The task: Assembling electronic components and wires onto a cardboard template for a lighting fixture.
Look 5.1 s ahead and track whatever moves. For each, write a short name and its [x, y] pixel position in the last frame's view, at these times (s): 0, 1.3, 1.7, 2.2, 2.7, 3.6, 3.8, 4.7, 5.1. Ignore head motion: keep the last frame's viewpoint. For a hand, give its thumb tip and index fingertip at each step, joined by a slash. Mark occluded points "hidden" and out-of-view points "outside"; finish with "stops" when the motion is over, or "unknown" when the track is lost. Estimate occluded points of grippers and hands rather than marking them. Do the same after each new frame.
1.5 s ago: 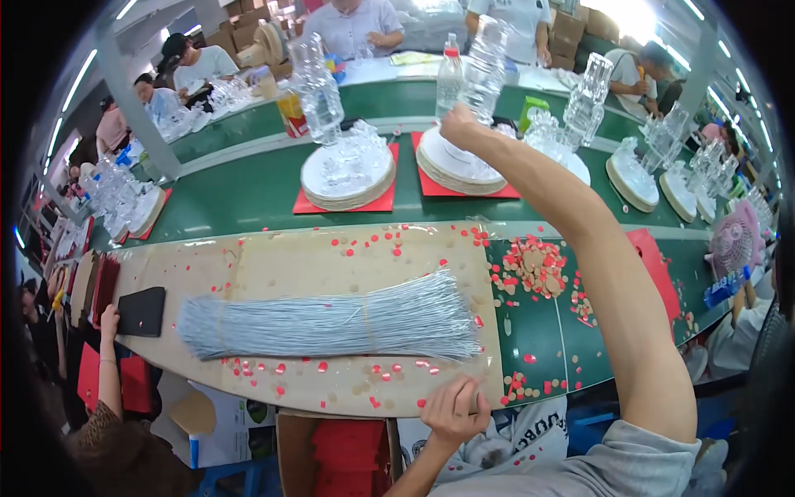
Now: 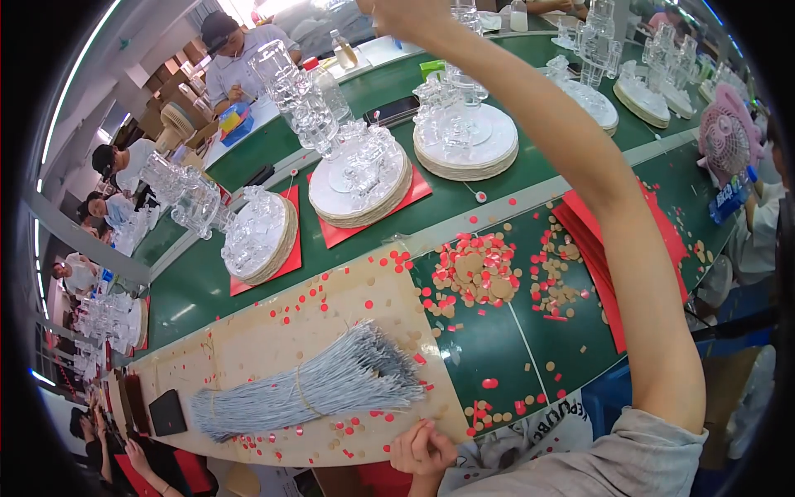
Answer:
clear plastic lamp with round white base: [465, 118] [404, 495] [433, 484] [516, 472] [539, 461] [512, 475] [508, 465] outside hidden
red and brown punched cardboard sheet: [652, 236] [652, 236] [652, 236] [652, 236] [652, 236] [652, 236] [623, 217] [544, 477] [529, 492]
left hand: [428, 431]/[427, 423] outside outside outside outside outside outside outside outside
right hand: [374, 8]/outside outside [506, 465]/[497, 450] outside outside [620, 358]/[643, 316] [616, 258]/[632, 235] [621, 462]/[618, 435] [604, 478]/[610, 437]

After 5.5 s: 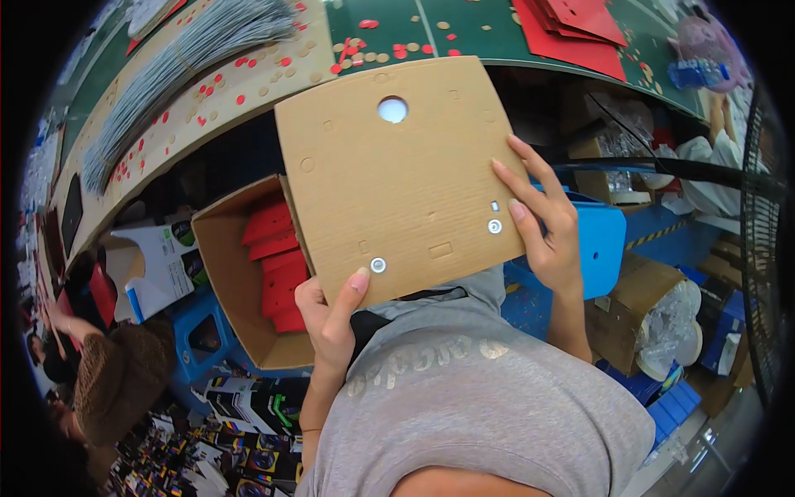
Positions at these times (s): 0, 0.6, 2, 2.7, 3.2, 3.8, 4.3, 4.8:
red and brown punched cardboard sheet: [400, 180] [399, 191] [396, 210] [398, 220] [407, 231] [436, 213] [427, 196] [422, 190]
thin silver wire tie: hidden hidden hidden [298, 27] hidden hidden [577, 227] [600, 218]
left hand: [355, 276]/[365, 269] [350, 244]/[310, 165] [301, 189]/[282, 149] [333, 206]/[303, 172] [330, 187]/[327, 175] [442, 294]/[462, 243] [447, 300]/[483, 250] [436, 295]/[475, 243]
right hand: [516, 206]/[497, 165] [509, 213]/[488, 162] [458, 173]/[438, 142] [299, 27]/[305, 22] [523, 10]/[514, 9] [640, 278]/[635, 261] [526, 243]/[504, 231] [526, 242]/[493, 227]

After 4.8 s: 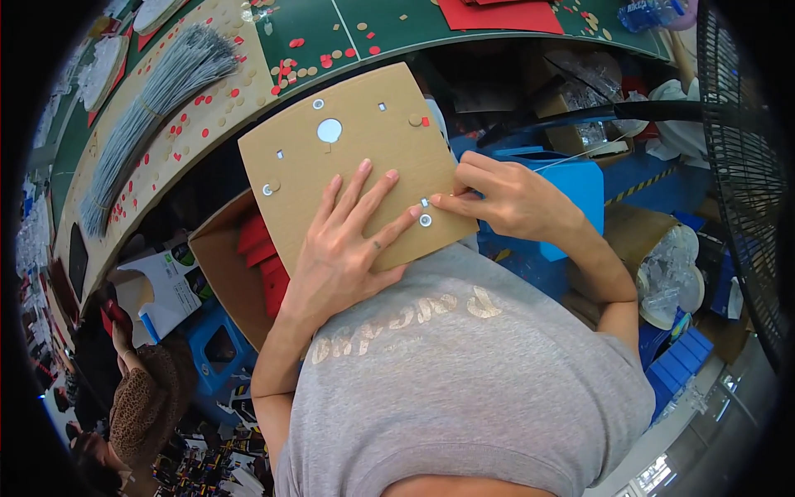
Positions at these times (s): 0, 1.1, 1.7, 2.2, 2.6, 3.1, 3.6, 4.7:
thin silver wire tie: [540, 169] [531, 156] [533, 158] [523, 145] [519, 149] [503, 155] [456, 182] [443, 186]
left hand: [395, 266]/[417, 213] [391, 262]/[410, 209] [391, 266]/[417, 212] [395, 267]/[413, 216] [403, 237]/[385, 204] [394, 239]/[394, 216] [317, 238]/[314, 237] [331, 252]/[279, 176]
right hand: [471, 204]/[431, 196] [459, 202]/[425, 187] [463, 203]/[430, 192] [470, 199]/[443, 182] [452, 207]/[428, 192] [430, 244]/[403, 167] [386, 237]/[357, 228] [400, 245]/[350, 232]

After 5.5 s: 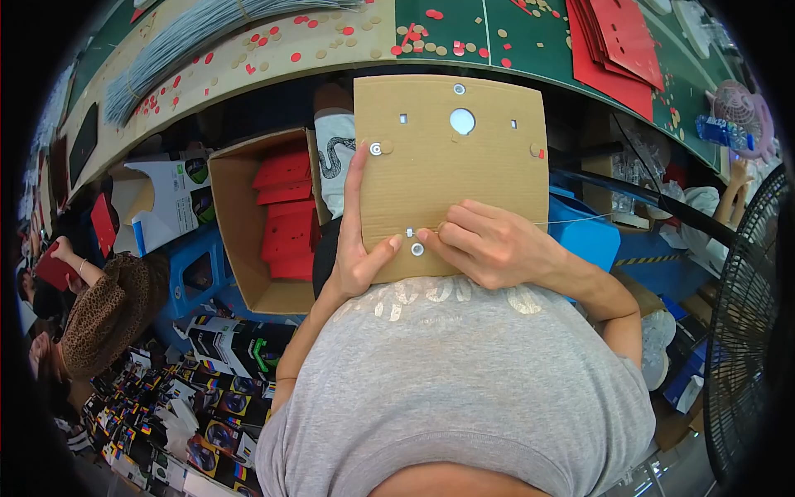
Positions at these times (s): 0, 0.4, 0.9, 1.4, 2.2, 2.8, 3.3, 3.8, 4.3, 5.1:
red and brown punched cardboard sheet: [450, 178] [450, 176] [453, 175] [452, 181] [448, 188] [442, 194] [443, 186] stops
thin silver wire tie: [540, 224] [537, 220] [528, 221] [530, 225] [504, 233] [558, 215] [538, 232] stops
left hand: [394, 243]/[365, 147] [395, 242]/[360, 144] [399, 239]/[364, 145] [398, 234]/[392, 237] [382, 192]/[369, 129] [436, 230]/[472, 188] [456, 219]/[486, 161] [457, 220]/[485, 157] [458, 221]/[485, 149] [461, 222]/[487, 150]
right hand: [453, 251]/[425, 227] [459, 250]/[435, 224] [460, 251]/[432, 226] [448, 251]/[431, 230] [582, 245]/[567, 240] [694, 136]/[688, 114] [530, 159]/[515, 145] [533, 154]/[517, 140] [536, 161]/[513, 144] [533, 160]/[512, 144]

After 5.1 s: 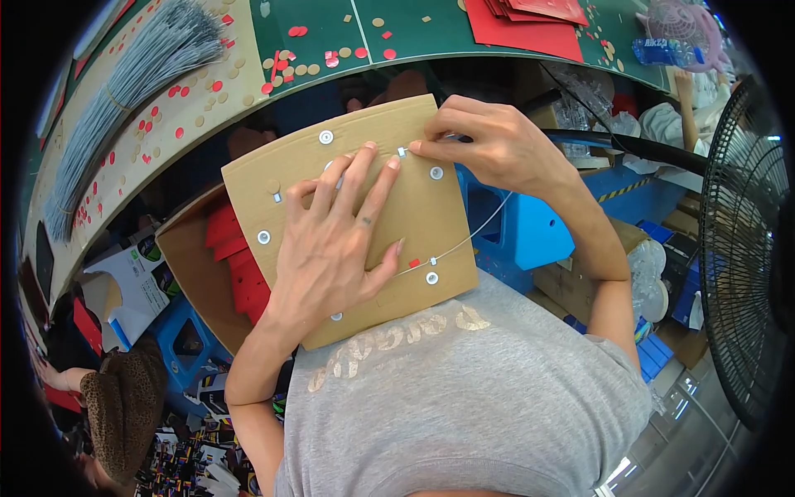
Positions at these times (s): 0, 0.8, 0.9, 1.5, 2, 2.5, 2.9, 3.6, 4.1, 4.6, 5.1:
red and brown punched cardboard sheet: [355, 217] [355, 218] [355, 217] [358, 220] [360, 216] [358, 219] [360, 220] [360, 217] [364, 222] [366, 229] [366, 230]
thin silver wire tie: [478, 230] [479, 229] [479, 229] [484, 229] [485, 227] [487, 227] [491, 226] [492, 220] [509, 155] [463, 252] [482, 185]
left hand: [390, 245]/[391, 163] [381, 250]/[389, 164] [380, 248]/[390, 164] [386, 250]/[392, 162] [385, 248]/[392, 161] [386, 250]/[393, 164] [387, 252]/[393, 171] [387, 246]/[389, 152] [380, 159]/[368, 147] [320, 185]/[299, 192] [292, 198]/[263, 134]
right hand: [449, 152]/[419, 145] [440, 159]/[405, 142] [440, 160]/[406, 142] [461, 159]/[422, 139] [456, 160]/[421, 138] [454, 167]/[419, 143] [459, 171]/[428, 143] [457, 163]/[433, 138] [436, 202]/[415, 174] [382, 185]/[368, 171] [347, 192]/[321, 192]

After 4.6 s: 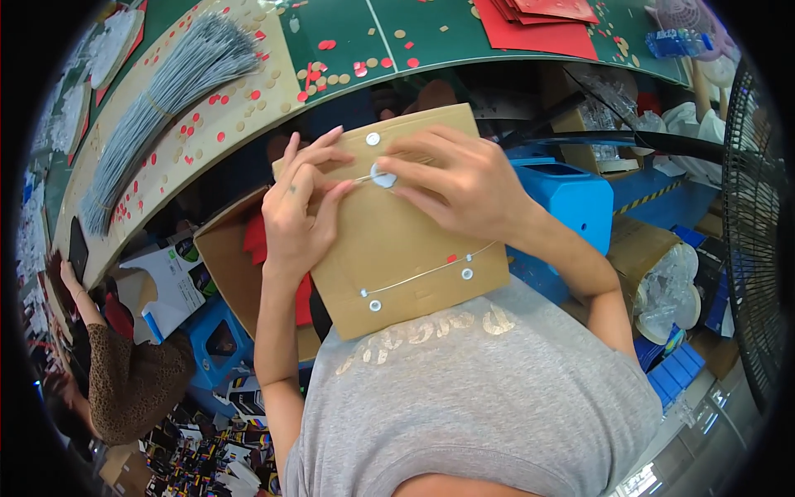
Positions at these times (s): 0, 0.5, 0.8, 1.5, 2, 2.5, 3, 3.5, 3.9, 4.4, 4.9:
thin silver wire tie: [489, 245] [504, 179] [502, 174] [503, 176] [508, 174] [502, 169] [505, 236] [498, 236] [492, 207] [455, 180] [460, 188]
left hand: [355, 183]/[335, 188] [328, 194]/[301, 137] [324, 200]/[292, 137] [334, 198]/[293, 132] [335, 196]/[302, 127] [331, 201]/[294, 130] [332, 203]/[293, 134] [335, 199]/[295, 127] [304, 194]/[300, 182] [299, 219]/[300, 224] [298, 207]/[316, 211]
right hand: [412, 182]/[398, 169] [380, 189]/[356, 188] [379, 183]/[343, 182] [393, 203]/[364, 179] [399, 198]/[369, 177] [397, 196]/[359, 175] [401, 195]/[368, 178] [392, 193]/[361, 176] [492, 203]/[505, 172] [458, 222]/[459, 183] [465, 231]/[466, 200]

